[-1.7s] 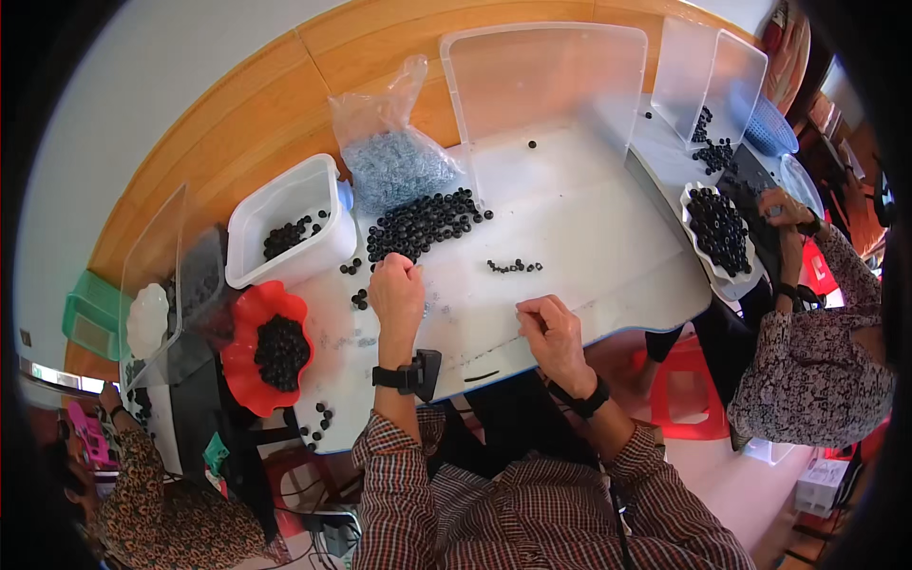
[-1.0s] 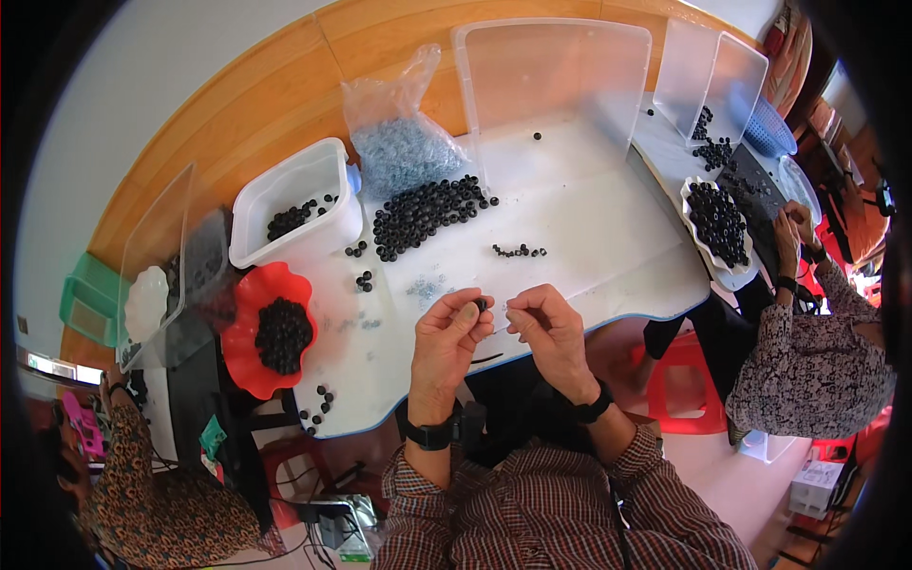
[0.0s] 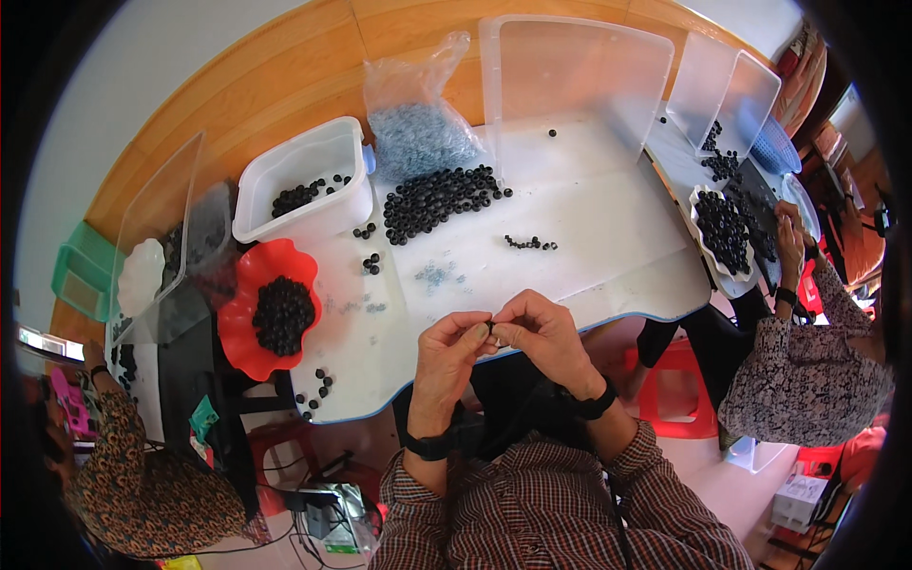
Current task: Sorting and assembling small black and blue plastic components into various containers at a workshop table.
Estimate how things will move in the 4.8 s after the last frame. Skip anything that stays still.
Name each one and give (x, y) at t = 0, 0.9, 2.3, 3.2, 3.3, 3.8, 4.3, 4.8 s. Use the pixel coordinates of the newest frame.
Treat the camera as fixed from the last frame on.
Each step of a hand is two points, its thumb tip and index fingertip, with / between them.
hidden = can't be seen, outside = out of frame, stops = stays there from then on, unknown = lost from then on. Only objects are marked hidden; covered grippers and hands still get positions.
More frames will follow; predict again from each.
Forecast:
round black plastic cap: (489, 326) (461, 329) (466, 329) (483, 322) stops
small black plastic insert: (554, 245) (554, 245) (547, 260) (484, 317) (483, 318) (479, 320) stops
left hand: (480, 327)/(487, 314) (451, 329)/(460, 316) (455, 326)/(465, 318) (470, 325)/(480, 313) (470, 326)/(480, 313) (467, 325)/(478, 315) (467, 326)/(480, 313) (472, 331)/(481, 315)
right hand: (500, 327)/(502, 323) (482, 296)/(481, 289) (556, 265)/(552, 251) (496, 323)/(499, 314) (495, 323)/(498, 315) stops

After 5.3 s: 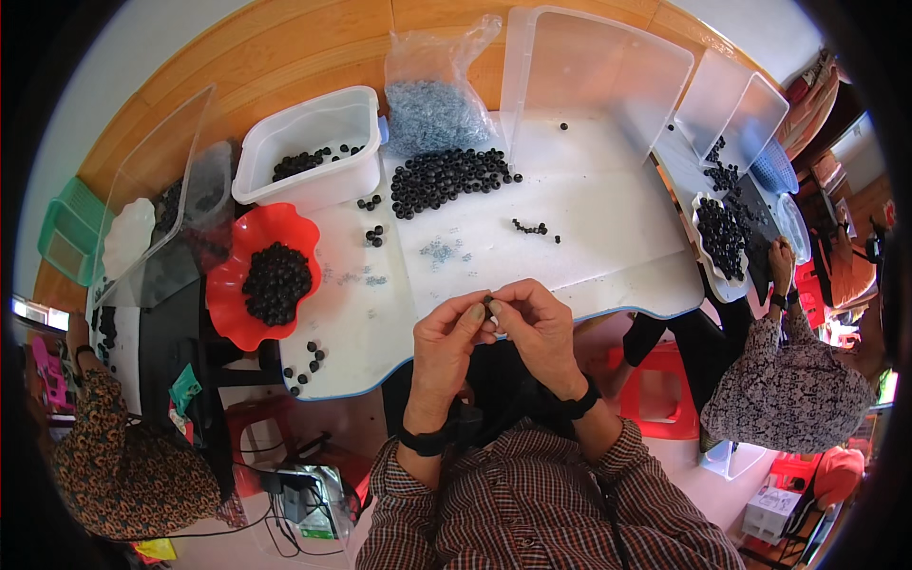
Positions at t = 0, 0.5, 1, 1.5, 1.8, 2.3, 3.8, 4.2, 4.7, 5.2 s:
round black plastic cap: (487, 305) (488, 308) (479, 311) (478, 308) (478, 309) (478, 309) (474, 308) stops
left hand: (477, 309)/(486, 293) (476, 311)/(486, 295) (463, 305)/(479, 293) (462, 304)/(476, 294) (463, 304)/(478, 294) (464, 304)/(478, 294) (463, 305)/(473, 296) stops
right hand: (499, 306)/(499, 300) (498, 305)/(498, 294) (502, 311)/(500, 300) (496, 313)/(498, 298) (495, 313)/(498, 296) (496, 312)/(498, 297) (488, 315)/(485, 304) (487, 313)/(486, 306) (483, 313)/(486, 307) (480, 318)/(483, 310)

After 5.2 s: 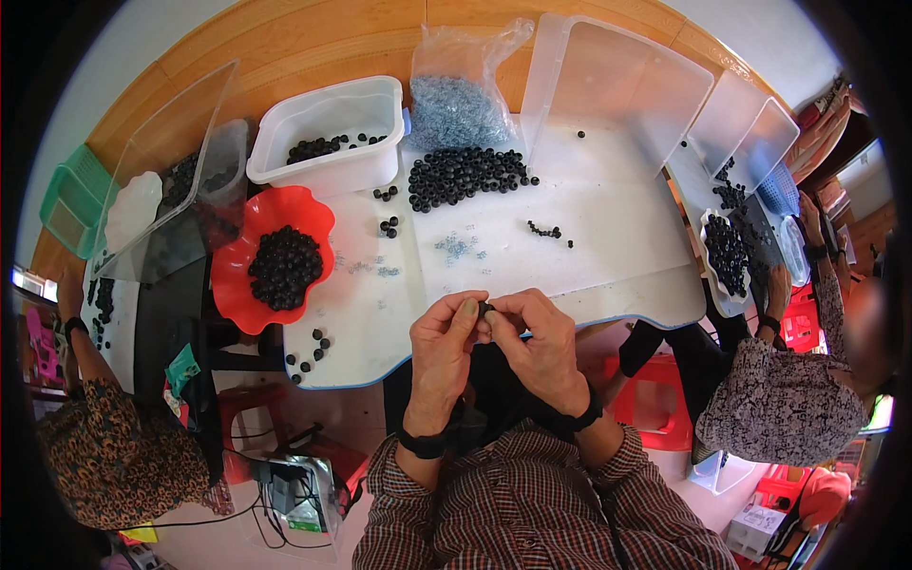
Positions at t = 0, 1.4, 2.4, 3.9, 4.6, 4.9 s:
left hand: (471, 303)/(484, 294) (455, 307)/(471, 294) (482, 324)/(474, 302) (274, 286)/(270, 279) (471, 283)/(469, 276) (452, 247)/(451, 243)
right hand: (495, 315)/(499, 307) (499, 313)/(500, 302) (492, 325)/(486, 313) (510, 322)/(511, 322) (487, 277)/(491, 274) (507, 280)/(512, 274)

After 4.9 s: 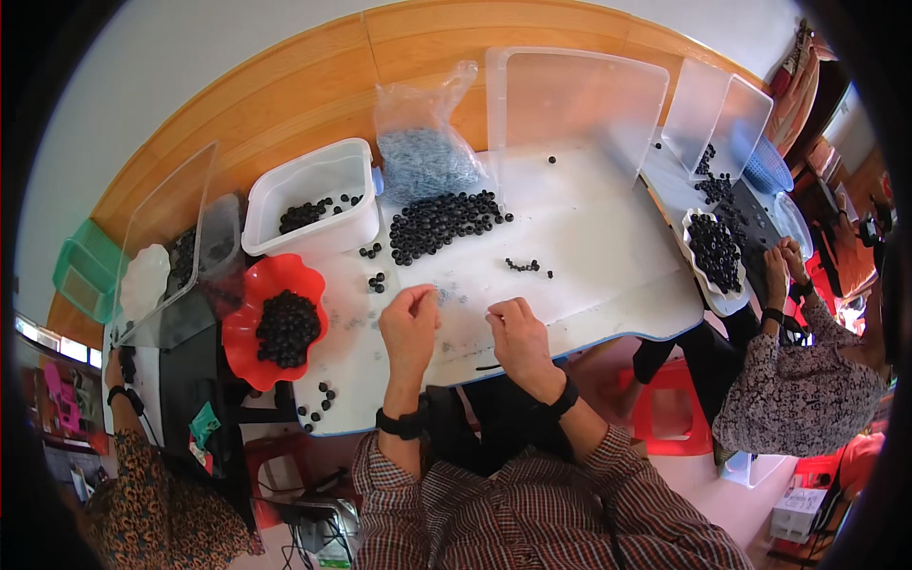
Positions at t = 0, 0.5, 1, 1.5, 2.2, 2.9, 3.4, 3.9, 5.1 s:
round black plastic cap: hidden hidden (403, 265) (464, 302) (482, 330) (488, 341) (495, 341) (493, 339) (484, 337)
small black plastic insert: (550, 274) (550, 274) (550, 274) (550, 274) (550, 274) (550, 274) (548, 276) (521, 313) (493, 335)
left hand: (433, 295)/(433, 291) (404, 267)/(400, 259) (411, 267)/(399, 266) (452, 299)/(465, 289) (473, 326)/(483, 318) (479, 336)/(492, 329) (485, 337)/(498, 330) (481, 335)/(495, 328) (471, 336)/(486, 325)

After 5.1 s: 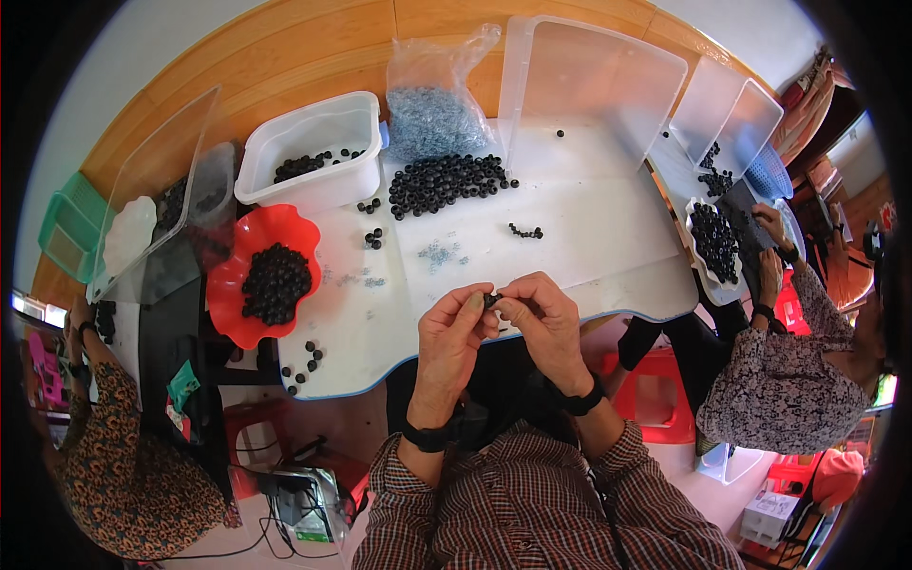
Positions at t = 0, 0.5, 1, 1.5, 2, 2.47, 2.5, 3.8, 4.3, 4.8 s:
round black plastic cap: (487, 299) (489, 300) (487, 303) (480, 313) (471, 316) (462, 318) (461, 319) (459, 342) hidden hidden
left hand: (475, 297)/(489, 287) (477, 297)/(489, 287) (476, 301)/(486, 287) (470, 310)/(478, 295) (475, 315)/(483, 307) (454, 312)/(469, 297) (451, 312)/(467, 296) (457, 350)/(456, 330) (328, 313)/(324, 302) (357, 297)/(354, 287)
right hand: (505, 303)/(506, 298) (504, 304)/(506, 298) (501, 304)/(506, 296) (492, 317)/(497, 309) (488, 326)/(493, 319) (494, 325)/(493, 315) (493, 325)/(493, 316) (474, 341)/(472, 342) (478, 345)/(481, 347) (492, 332)/(493, 334)

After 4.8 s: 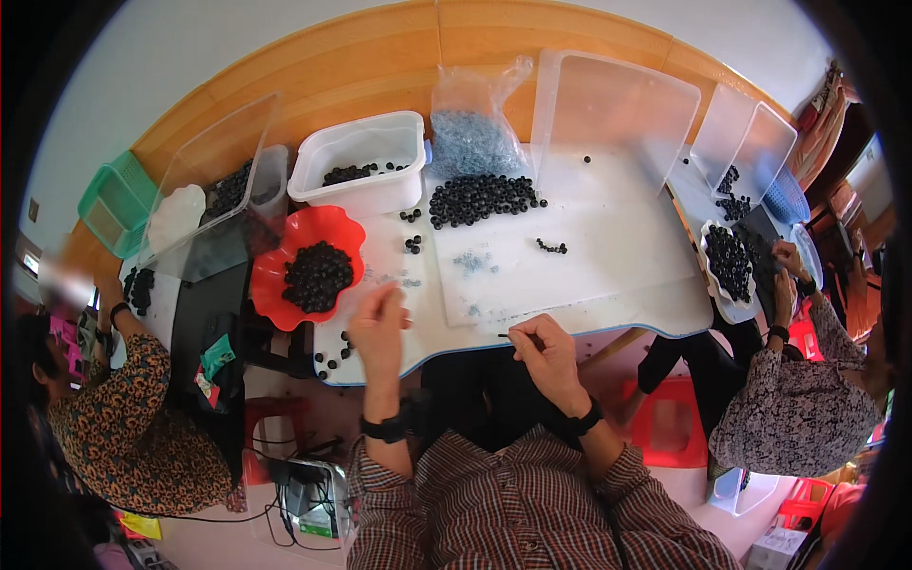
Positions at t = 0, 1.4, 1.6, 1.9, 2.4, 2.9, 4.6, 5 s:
round black plastic cap: hidden hidden hidden hidden (461, 220) (501, 265) (510, 310) (512, 306)
left hand: (394, 294)/(391, 285) (477, 268)/(473, 271) (457, 234)/(457, 231) (455, 217)/(450, 209) (468, 225)/(463, 218) (489, 260)/(501, 256) (498, 296)/(505, 294) (505, 302)/(513, 298)
right hand: (514, 335)/(516, 337) (521, 294)/(522, 288) (522, 293)/(524, 287) (520, 295)/(523, 289) (519, 296)/(522, 289) (523, 294)/(527, 287) (520, 312)/(523, 309) (519, 309)/(523, 307)

